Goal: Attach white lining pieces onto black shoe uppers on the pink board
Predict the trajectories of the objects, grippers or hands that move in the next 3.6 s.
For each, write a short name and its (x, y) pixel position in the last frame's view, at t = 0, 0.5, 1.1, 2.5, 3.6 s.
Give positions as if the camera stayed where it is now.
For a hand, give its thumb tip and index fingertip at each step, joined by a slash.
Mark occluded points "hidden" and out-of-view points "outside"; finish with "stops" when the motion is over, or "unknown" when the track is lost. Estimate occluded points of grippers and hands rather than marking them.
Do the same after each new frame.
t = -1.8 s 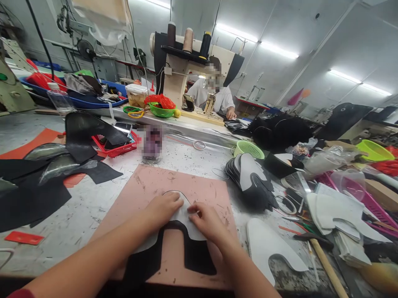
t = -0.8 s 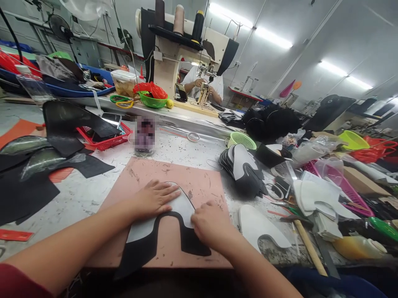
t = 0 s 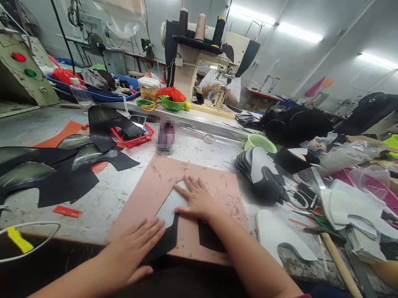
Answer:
black shoe upper: (205, 233) (209, 233) (212, 234) (210, 231) (220, 251)
white lining piece: (179, 199) (187, 198) (187, 198) (188, 197) (214, 212)
left hand: (149, 261)/(166, 231) (143, 267)/(158, 245) (140, 269)/(156, 252) (156, 267)/(153, 251) (216, 223)/(218, 204)
right hand: (175, 209)/(175, 185) (156, 232)/(154, 235) (156, 230)/(157, 231) (202, 172)/(200, 176) (232, 241)/(219, 234)

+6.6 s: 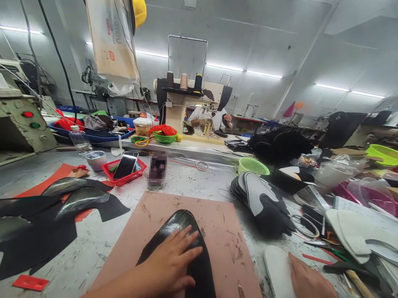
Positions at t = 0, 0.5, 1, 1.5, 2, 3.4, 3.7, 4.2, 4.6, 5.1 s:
black shoe upper: (180, 233) (182, 240) (183, 240) (183, 240) (183, 240) outside outside outside stops
white lining piece: (280, 268) (280, 268) (290, 274) (300, 273) outside (183, 243) (184, 243) (185, 242) (195, 247) (201, 251)
left hand: (186, 281)/(199, 251) outside/(238, 272) (292, 289)/(280, 247) outside outside (173, 239)/(179, 233) (173, 237)/(179, 232) (173, 236)/(179, 230) (196, 242)/(202, 240) (194, 246)/(205, 241)

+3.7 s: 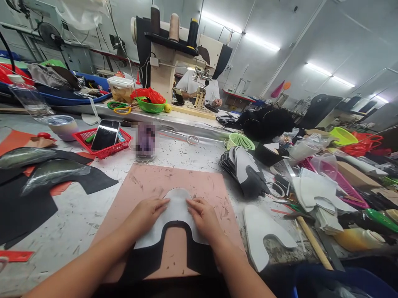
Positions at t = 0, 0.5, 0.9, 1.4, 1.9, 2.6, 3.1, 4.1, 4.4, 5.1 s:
white lining piece: (177, 209) (178, 208) (187, 211) (192, 213) (175, 212) (178, 212) (177, 212) (176, 213) (177, 212) (170, 214)
left hand: (165, 205)/(170, 200) (164, 205)/(170, 199) (187, 207)/(192, 206) (186, 211)/(195, 206) (176, 202)/(181, 196) outside/(142, 271) outside/(140, 280) (122, 297)/(135, 284) outside/(132, 285) outside/(131, 293)
right hand: (190, 208)/(183, 200) (190, 208)/(183, 199) (201, 220)/(197, 216) (211, 241)/(204, 235) (178, 208)/(174, 190) (139, 251)/(138, 252) (147, 241)/(145, 245) (140, 256)/(138, 259) (136, 263)/(133, 259) (178, 202)/(179, 205)

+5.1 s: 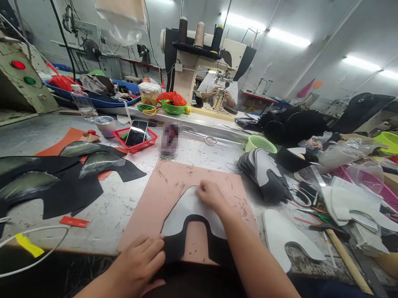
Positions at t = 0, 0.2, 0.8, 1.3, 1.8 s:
black shoe upper: (214, 244) (215, 240) (216, 241) (221, 238) (209, 218)
white lining piece: (192, 204) (197, 199) (206, 205) (210, 204) (212, 203)
left hand: (166, 272)/(162, 263) (189, 217)/(185, 223) (203, 205)/(205, 190) (210, 218)/(212, 194) (204, 208)/(205, 181)
right hand: (198, 195)/(200, 197) (206, 188)/(208, 190) (242, 244)/(240, 252) (248, 260)/(244, 257) (229, 200)/(227, 199)

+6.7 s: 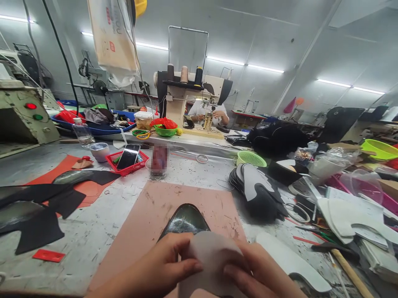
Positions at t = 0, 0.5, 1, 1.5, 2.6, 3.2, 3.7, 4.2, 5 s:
black shoe upper: (186, 222) (187, 230) (186, 220) (186, 220) (203, 261) (210, 259) (210, 259) (203, 261) (206, 275)
white lining piece: (211, 258) (209, 266) (206, 273) (187, 249) (187, 228) (199, 232) (198, 231) (186, 231) (181, 224)
left hand: (205, 268)/(204, 265) (163, 264)/(173, 250) outside/(199, 249) (176, 247)/(177, 228) (175, 225)/(180, 219) (186, 226)/(202, 223) (191, 226)/(204, 220) (189, 242)/(196, 218) (165, 272)/(179, 238)

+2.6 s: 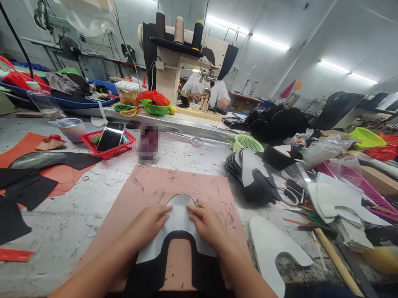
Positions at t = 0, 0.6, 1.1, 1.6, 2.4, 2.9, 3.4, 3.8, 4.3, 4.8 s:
black shoe upper: (202, 267) (210, 263) (210, 263) (202, 268) (207, 287) outside (165, 281) (163, 289) (155, 297) outside
white lining piece: (180, 217) (193, 220) (191, 219) (178, 221) (173, 214) (166, 223) (183, 231) stops
left hand: (166, 214)/(172, 208) (178, 215)/(195, 211) (184, 214)/(198, 207) (182, 232)/(189, 206) (156, 264)/(171, 229) unknown
right hand: (191, 216)/(182, 207) (213, 240)/(209, 240) (216, 257)/(197, 236) (184, 213)/(176, 195) (168, 224)/(169, 203) (158, 238)/(173, 199) outside/(140, 292) (146, 261)/(143, 265) (150, 259)/(146, 266) (150, 258)/(145, 266)

